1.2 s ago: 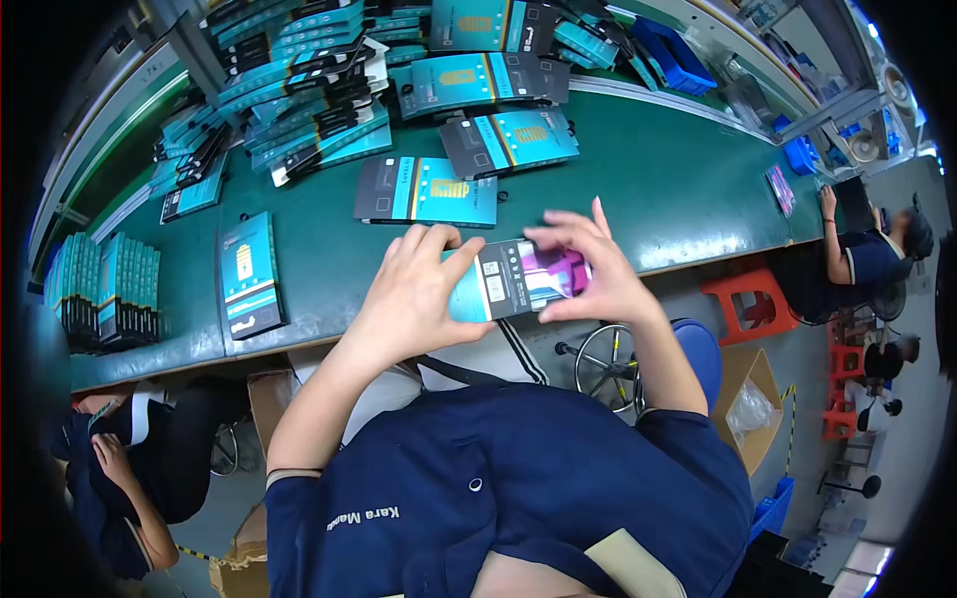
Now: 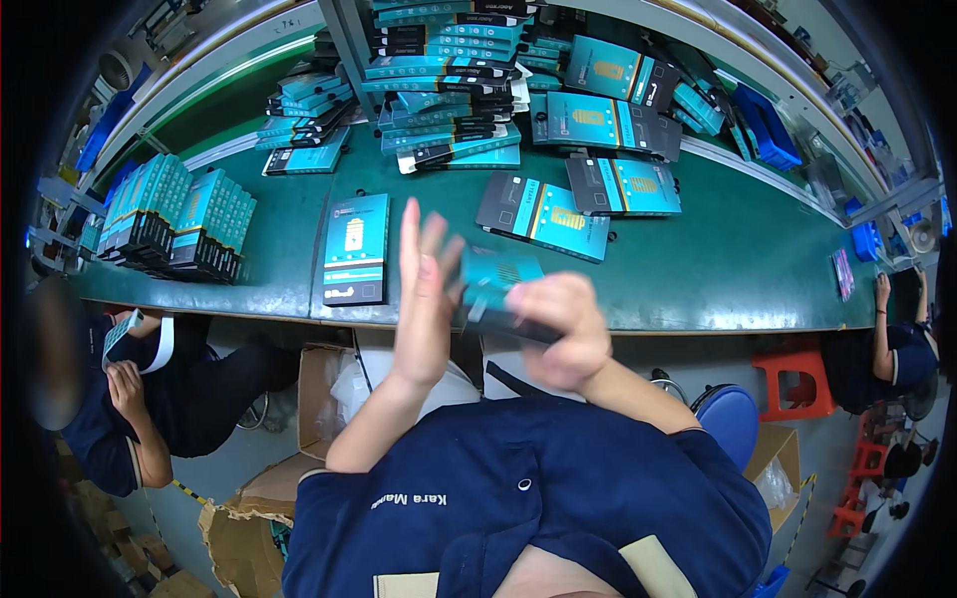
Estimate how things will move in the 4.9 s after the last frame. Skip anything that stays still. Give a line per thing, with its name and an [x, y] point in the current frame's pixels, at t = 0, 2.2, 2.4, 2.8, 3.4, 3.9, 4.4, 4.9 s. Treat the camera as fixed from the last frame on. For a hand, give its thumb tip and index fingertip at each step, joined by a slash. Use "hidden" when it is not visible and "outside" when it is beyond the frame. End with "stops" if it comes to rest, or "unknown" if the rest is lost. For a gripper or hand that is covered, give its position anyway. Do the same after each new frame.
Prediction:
teal and black retail box: [502, 293] [361, 246] [361, 246] [361, 246] [361, 246] [361, 246] [361, 246] hidden
teal and black retail box: [543, 215] [495, 288] [501, 282] [517, 263] [519, 284] [515, 234] [520, 228] [348, 250]
clear tray with pink parts: [842, 274] [795, 253] [722, 260] [638, 282] [593, 291] hidden hidden hidden
clear tray with pink parts: hidden [807, 245] [755, 244] [715, 244] stops
left hand: [429, 254]/[415, 210] [510, 353]/[513, 292] [492, 326]/[479, 283] [507, 288]/[502, 251] [539, 319]/[550, 253] [562, 258]/[491, 213] [493, 201]/[479, 195] [353, 259]/[315, 217]
right hand: [507, 330]/[531, 334] [800, 266]/[810, 266] [726, 272]/[754, 265] [629, 296]/[649, 265] [602, 297]/[597, 237] [569, 223]/[530, 197] [538, 207]/[556, 194] [553, 236]/[584, 213]

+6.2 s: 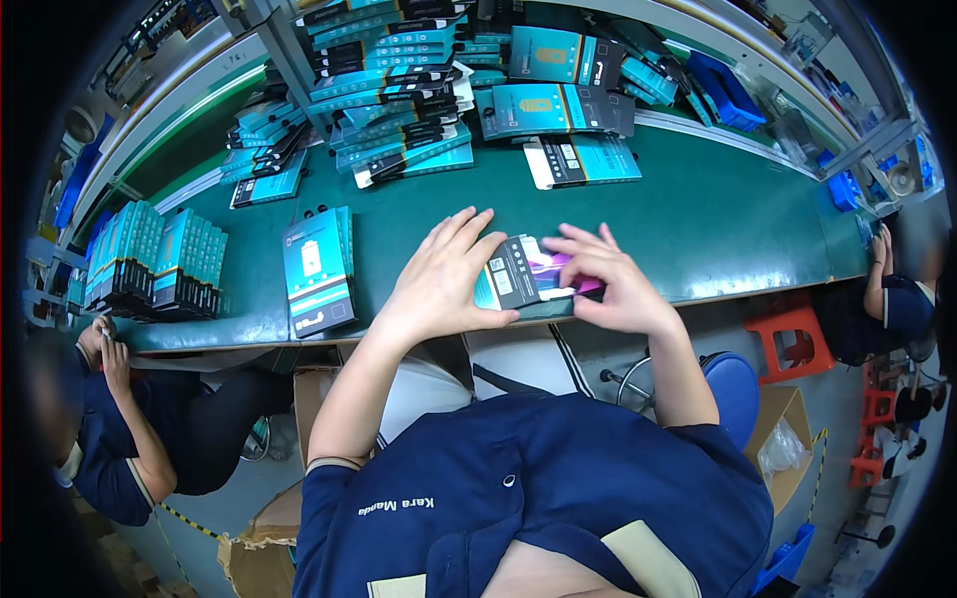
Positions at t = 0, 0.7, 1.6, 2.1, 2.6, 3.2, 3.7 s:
teal and black retail box: [493, 278] [461, 236] [319, 260] [168, 229] [153, 240] hidden hidden
stack of closed teal boxes: [321, 274] [321, 274] [324, 268] [176, 234] [162, 248] hidden hidden
left hand: [507, 312]/[494, 229] [435, 218]/[411, 209] [312, 279]/[287, 257] [152, 309]/[130, 303] [172, 432]/[163, 428] [434, 537]/[432, 541] [506, 515]/[495, 521]
right hand: [582, 297]/[573, 281] [479, 214]/[482, 195] [332, 280]/[355, 231] [164, 240]/[195, 196] [239, 344]/[219, 306] [234, 255]/[242, 251] [258, 185]/[266, 175]

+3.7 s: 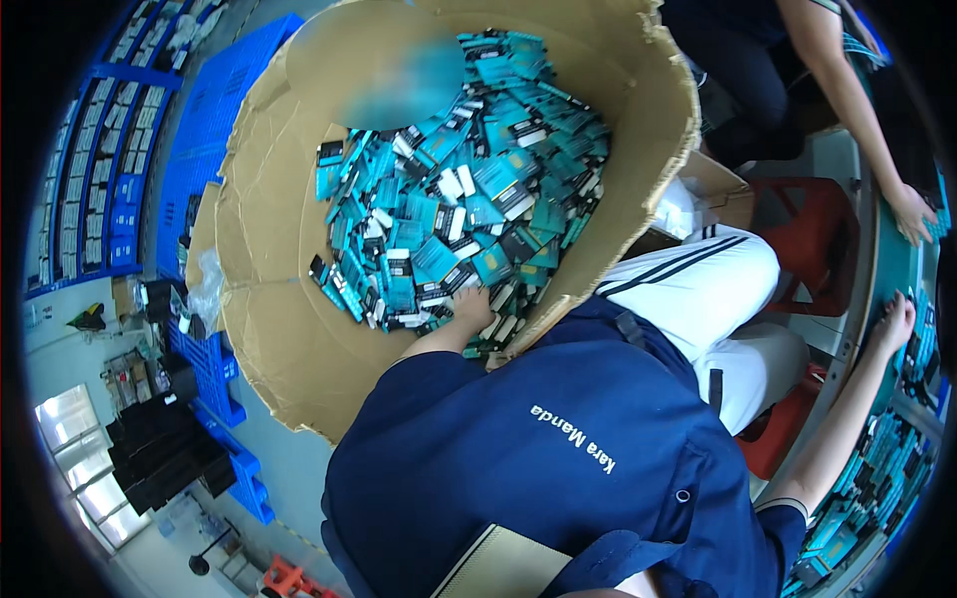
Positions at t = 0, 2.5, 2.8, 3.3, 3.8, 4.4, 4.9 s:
bunch of open teal boxes: hidden hidden hidden [378, 282] [393, 95] [789, 330] [749, 424]
left hand: [487, 313]/[481, 295] [359, 288]/[380, 297] [358, 286]/[377, 295] [357, 284]/[391, 269] [375, 127]/[351, 92] [771, 318]/[788, 272] [721, 416]/[752, 402]

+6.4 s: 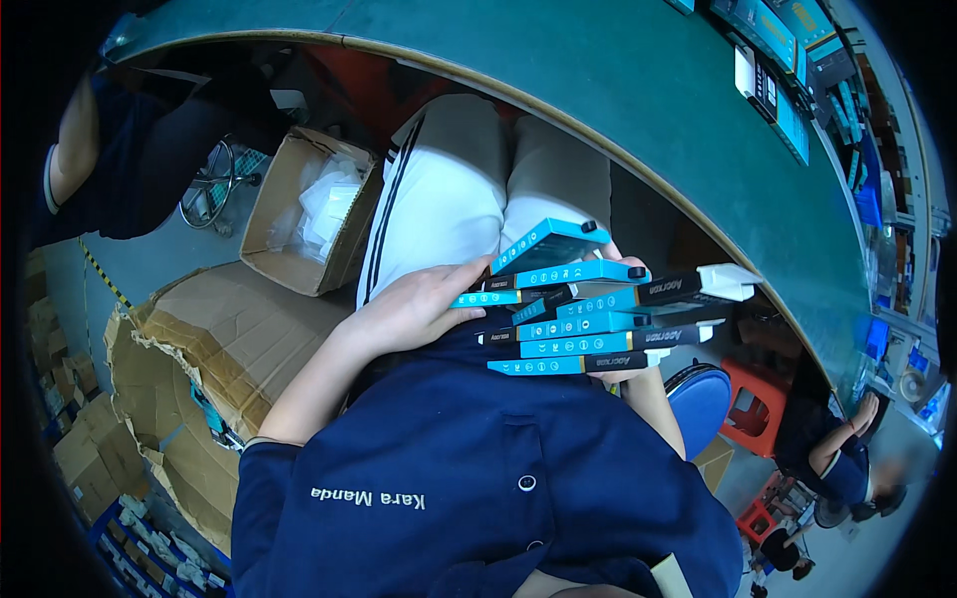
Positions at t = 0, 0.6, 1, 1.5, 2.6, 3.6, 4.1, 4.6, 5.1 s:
bunch of open teal boxes: [583, 306] [598, 293] [720, 283] [745, 91] [780, 65] [774, 61] [784, 55] hidden hidden
left hand: [479, 312]/[495, 252] [500, 304]/[502, 242] [610, 384]/[633, 96] [726, 186]/outside [762, 132]/[844, 112] [778, 91]/[820, 81] [231, 197]/[192, 161] [355, 425]/[363, 425] [330, 406]/[335, 419]
right hand: [589, 375]/[613, 263] [636, 343]/[613, 218] [634, 296]/[631, 170] [746, 199]/[755, 59] [778, 174]/[821, 154] [763, 135]/[774, 145] [797, 158]/[802, 189] [624, 136]/[595, 129] [638, 78]/[588, 68]

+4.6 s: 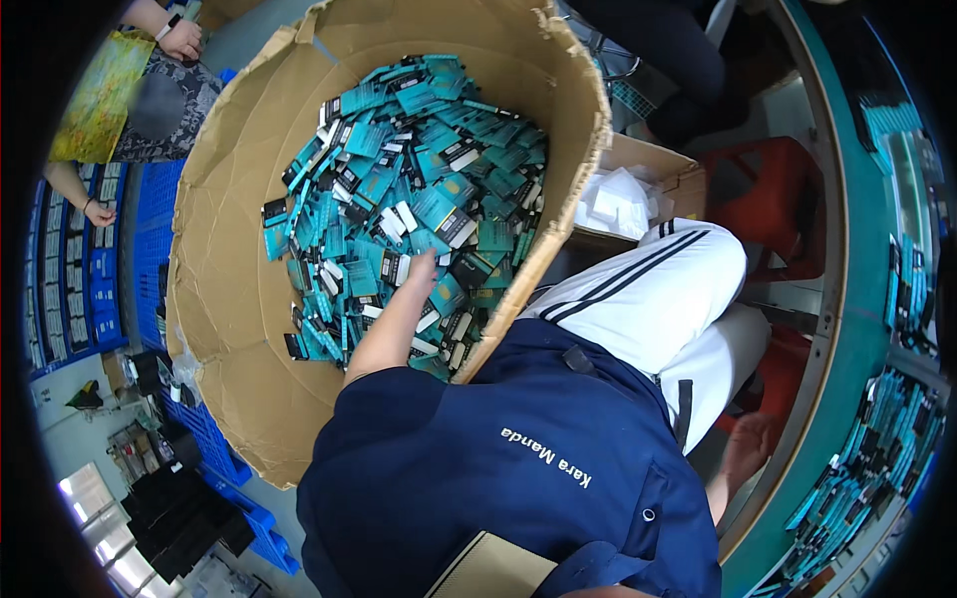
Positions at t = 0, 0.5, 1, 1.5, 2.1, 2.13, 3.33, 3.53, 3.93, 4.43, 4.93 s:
bunch of open teal boxes: hidden hidden hidden hidden hidden hidden [440, 299] [455, 282] [457, 267] [409, 312] hidden
left hand: [421, 248]/[416, 253] [436, 216]/[417, 222] [439, 272]/[436, 242] [479, 264]/[470, 231] [490, 281]/[480, 266] [480, 286]/[475, 268] [443, 296]/[437, 298] [453, 280]/[443, 288] [450, 260]/[454, 262] [412, 304]/[420, 298] [413, 334]/[456, 309]
right hand: [766, 423]/[767, 404] [807, 428]/[811, 403] stops

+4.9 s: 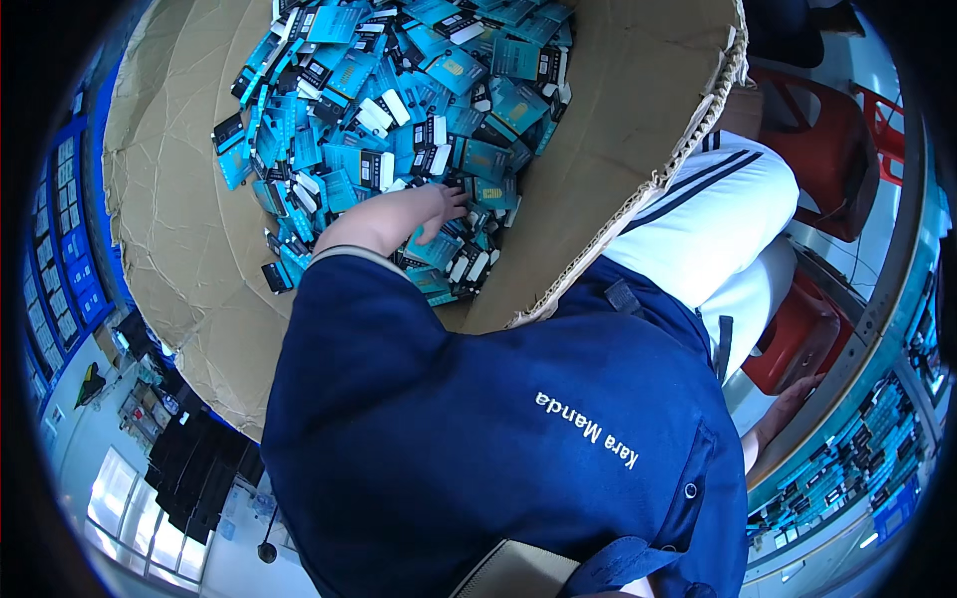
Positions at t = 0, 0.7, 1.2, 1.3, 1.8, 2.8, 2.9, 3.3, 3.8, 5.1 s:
bunch of open teal boxes: hidden hidden [447, 119] [414, 68] [892, 470] [846, 452] [865, 432] stops
large torn cardboard bin: [404, 172] [404, 172] [404, 172] [404, 172] [404, 172] [404, 172] [404, 172] [404, 172] [404, 172] [364, 123]
left hand: [414, 239]/[463, 210] [398, 272]/[452, 248] [454, 134]/[415, 79] [379, 96]/[371, 50] unknown
right hand: [820, 402]/[830, 380] [820, 396]/[828, 372] [805, 367]/[810, 346] [800, 371]/[807, 352] unknown

